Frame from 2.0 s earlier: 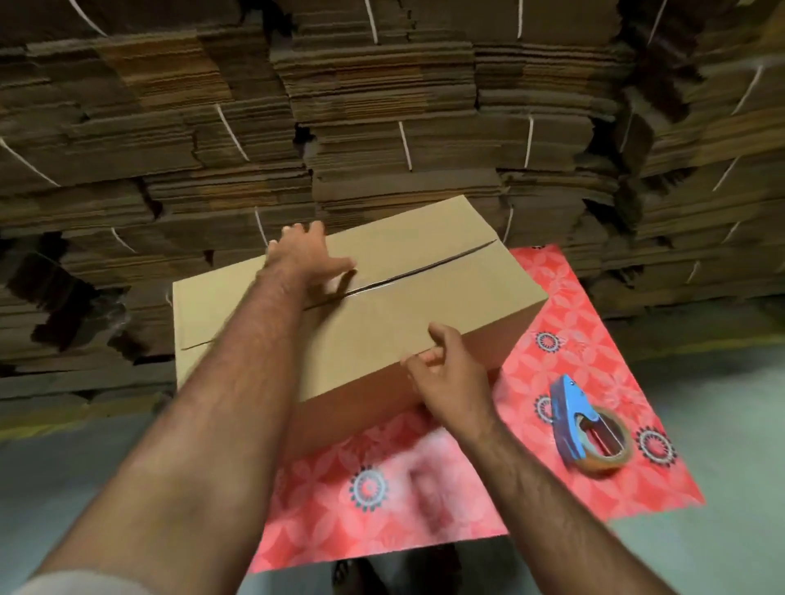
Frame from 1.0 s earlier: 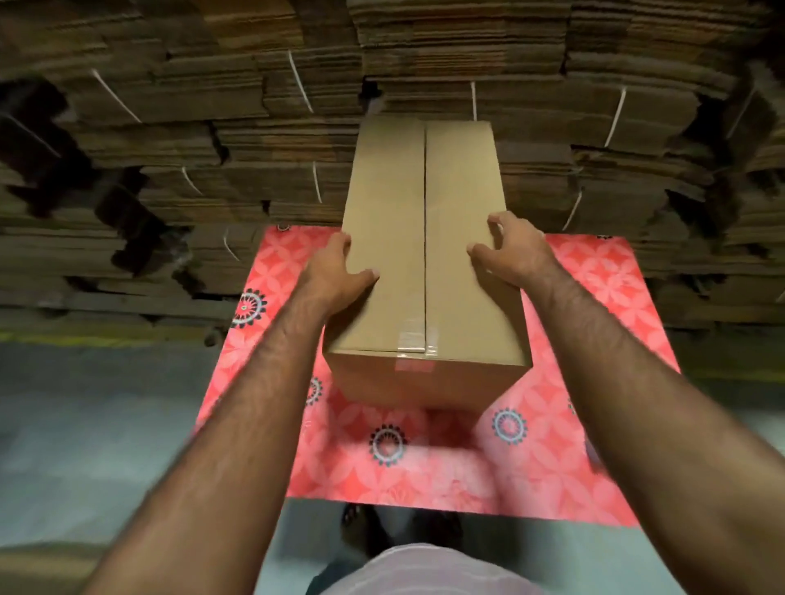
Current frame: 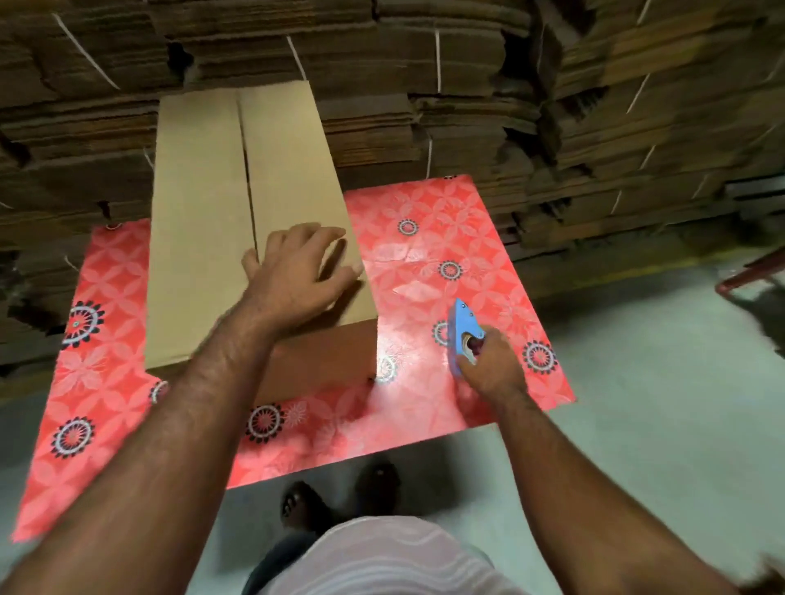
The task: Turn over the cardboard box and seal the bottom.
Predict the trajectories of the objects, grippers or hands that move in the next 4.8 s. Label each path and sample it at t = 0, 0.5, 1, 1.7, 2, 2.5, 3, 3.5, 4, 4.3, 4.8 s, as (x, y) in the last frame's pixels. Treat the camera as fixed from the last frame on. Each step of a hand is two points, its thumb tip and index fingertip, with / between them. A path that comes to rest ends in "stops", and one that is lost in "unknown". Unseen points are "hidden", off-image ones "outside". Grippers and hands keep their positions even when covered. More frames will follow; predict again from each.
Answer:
brown cardboard box: (255, 243) (247, 256) (196, 310) stops
blue tape dispenser with tape roll: (470, 341) (456, 326) (97, 423) hidden hidden hidden outside (46, 413) (71, 491) (114, 468) (87, 454)
left hand: (358, 264)/(343, 235) (349, 296)/(339, 259) (224, 237)/(242, 242) (89, 283)/(137, 278) (145, 293)/(178, 263) (177, 254)/(188, 250) (158, 251)/(154, 252) (108, 281)/(90, 281) (83, 350)/(54, 359) (107, 362)/(89, 367) (91, 361)/(74, 367)
right hand: (460, 356)/(481, 342) (450, 338)/(467, 304) (316, 290)/(345, 241) (162, 397)/(155, 301) (217, 372)/(211, 274) (202, 343)/(223, 252) (233, 311)/(241, 246) (250, 330)/(249, 266) (255, 371)/(279, 309) (270, 359)/(286, 303) (254, 361)/(266, 306)

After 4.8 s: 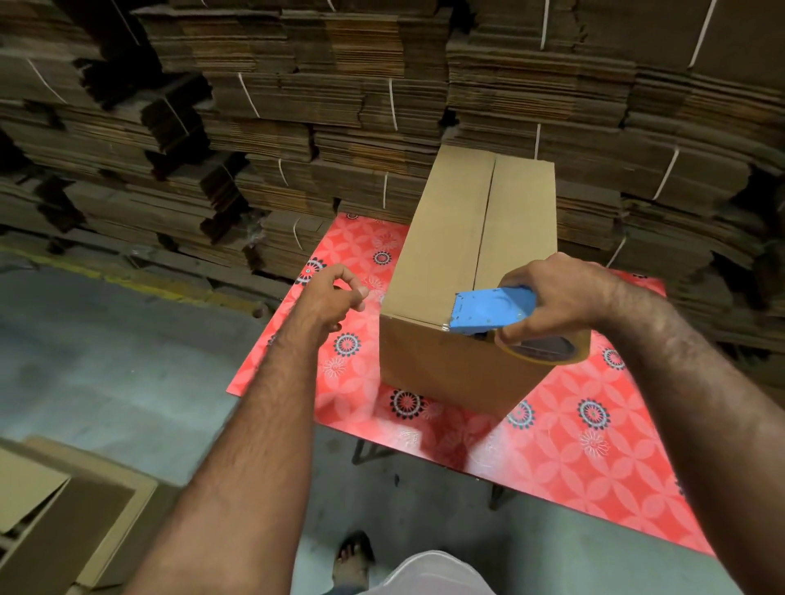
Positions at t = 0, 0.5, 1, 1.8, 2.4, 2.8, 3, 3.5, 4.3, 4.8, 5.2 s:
brown cardboard box: (471, 277) (471, 277) (471, 277) (471, 277) (485, 277) (485, 279) (485, 279) (468, 272) (450, 265) (454, 264) (457, 263)
blue tape dispenser with tape roll: (512, 319) (511, 323) (510, 324) (511, 324) (512, 330) (535, 338) (536, 338) (496, 328) (529, 334) (528, 332) (559, 343)
left hand: (363, 293)/(357, 291) (373, 323)/(376, 311) (394, 303)/(386, 297) (396, 298)/(392, 281) (437, 330)/(440, 297) (436, 335)/(438, 287) (473, 341)/(480, 298) (426, 325)/(443, 293) (425, 313)/(425, 284) (461, 329)/(469, 297) (460, 329)/(468, 300)
right hand: (494, 336)/(508, 304) (492, 340)/(509, 309) (490, 341)/(504, 307) (491, 343)/(505, 305) (486, 350)/(485, 292) (513, 360)/(513, 302) (510, 363)/(516, 302) (473, 351)/(486, 296) (498, 353)/(507, 298) (504, 351)/(512, 299) (541, 361)/(540, 302)

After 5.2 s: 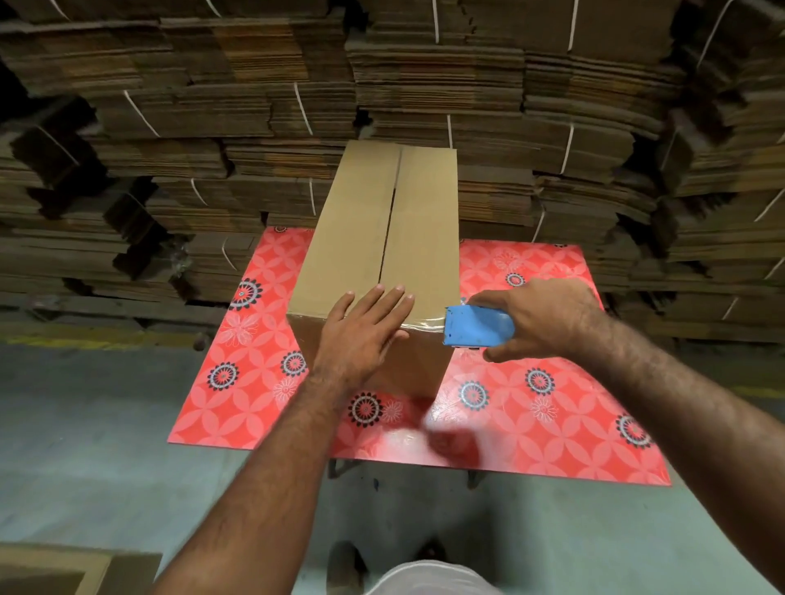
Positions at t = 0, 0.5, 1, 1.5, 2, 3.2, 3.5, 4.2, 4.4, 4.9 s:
brown cardboard box: (383, 266) (389, 272) (387, 267) (398, 268) (395, 267) (411, 258) (409, 258) (389, 261) (386, 261) (377, 264)
blue tape dispenser with tape roll: (491, 328) (504, 331) (525, 336) (524, 339) (520, 336) (574, 399) (579, 398) (572, 402) stops
left hand: (400, 330)/(403, 300) (408, 331)/(410, 293) (440, 334)/(448, 300) (471, 340)/(466, 322) (469, 342)/(461, 317) (470, 337)/(464, 304) (470, 339)/(462, 307) (422, 332)/(422, 317) (418, 333)/(424, 315) (355, 325)/(362, 298)
right hand: (477, 348)/(468, 290) (490, 348)/(480, 293) (517, 360)/(504, 300) (511, 360)/(505, 303) (511, 355)/(506, 303) (560, 409)/(569, 373) (553, 407)/(574, 374) (451, 324)/(474, 307) (450, 324)/(475, 300) (439, 331)/(449, 299)

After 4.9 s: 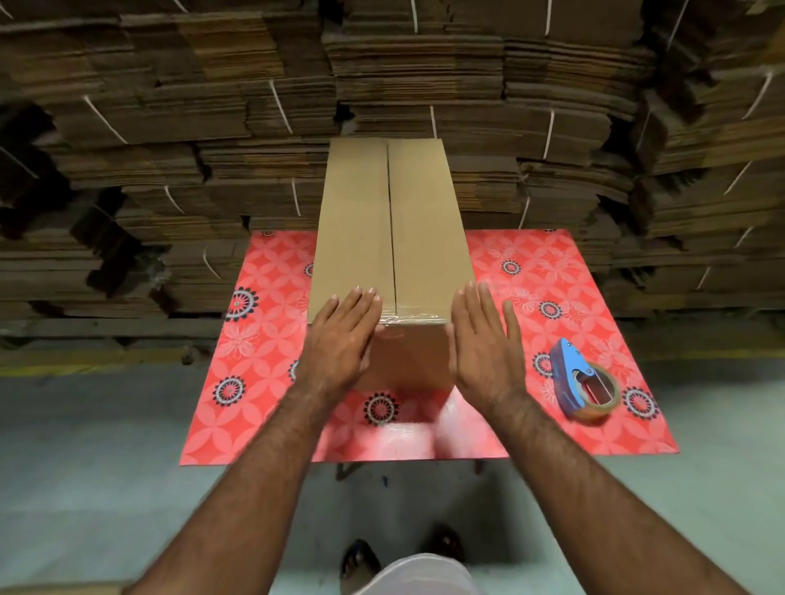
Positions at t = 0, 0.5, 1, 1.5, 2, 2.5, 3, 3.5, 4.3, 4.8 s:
left hand: (372, 327)/(376, 299) (340, 332)/(341, 301) (325, 331)/(326, 300) (325, 324)/(323, 302) (330, 324)/(331, 300) (322, 328)/(328, 303) (324, 328)/(320, 301) (329, 314)/(313, 302) (332, 342)/(355, 294) (341, 295)/(338, 276)
right hand: (458, 326)/(464, 293) (447, 329)/(442, 302) (401, 323)/(400, 308) (368, 327)/(384, 321) (371, 336)/(364, 305) (479, 356)/(468, 304) (439, 375)/(422, 306) (424, 375)/(417, 302) (440, 344)/(425, 303) (431, 313)/(454, 286)

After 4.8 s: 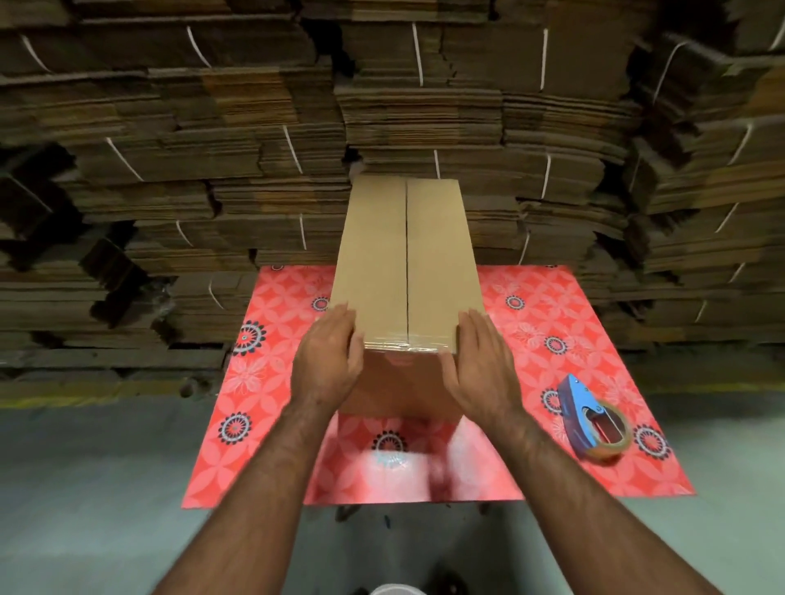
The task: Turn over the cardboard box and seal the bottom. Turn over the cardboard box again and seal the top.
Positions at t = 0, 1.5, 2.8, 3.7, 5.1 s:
brown cardboard box: (406, 298) (367, 301) (395, 330) (379, 322) (376, 322)
blue tape dispenser with tape roll: (592, 421) (592, 421) (592, 421) (592, 421) (666, 250)
left hand: (356, 334)/(353, 315) (428, 252)/(389, 229) (386, 361)/(377, 309) (546, 353)/(528, 308) (602, 189)/(608, 229)
right hand: (445, 353)/(465, 324) (424, 322)/(443, 299) (421, 259)/(423, 240) (598, 344)/(600, 332) (651, 270)/(669, 222)

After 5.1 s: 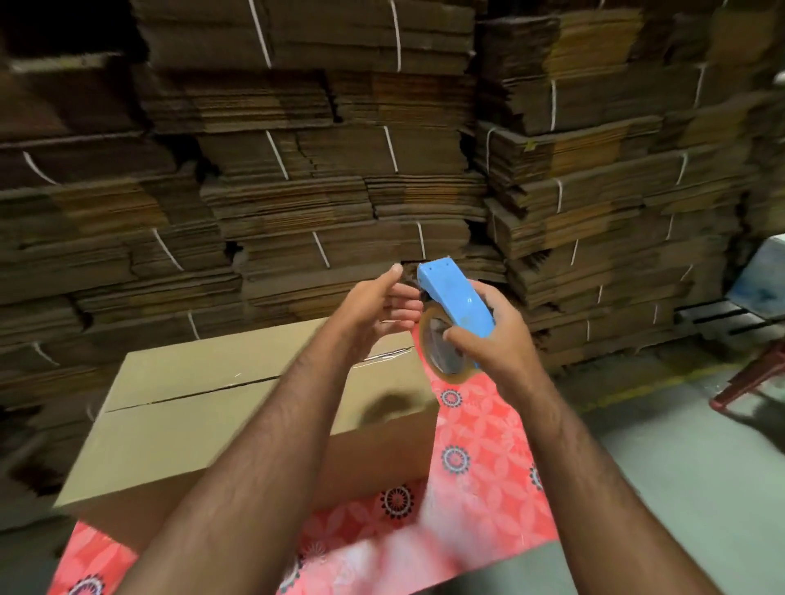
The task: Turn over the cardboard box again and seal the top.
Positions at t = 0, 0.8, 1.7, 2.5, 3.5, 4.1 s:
blue tape dispenser with tape roll: (453, 315) (405, 334) (457, 353) (430, 344) stops
left hand: (401, 267)/(418, 299) (375, 308)/(384, 315) (415, 284)/(399, 283) (401, 297)/(389, 297) (405, 305)/(404, 310) (400, 311)/(411, 306)
right hand: (449, 334)/(459, 288) (404, 357)/(402, 305) (447, 352)/(457, 345) (418, 327)/(435, 337) (416, 329)/(440, 336) (409, 328)/(436, 332)

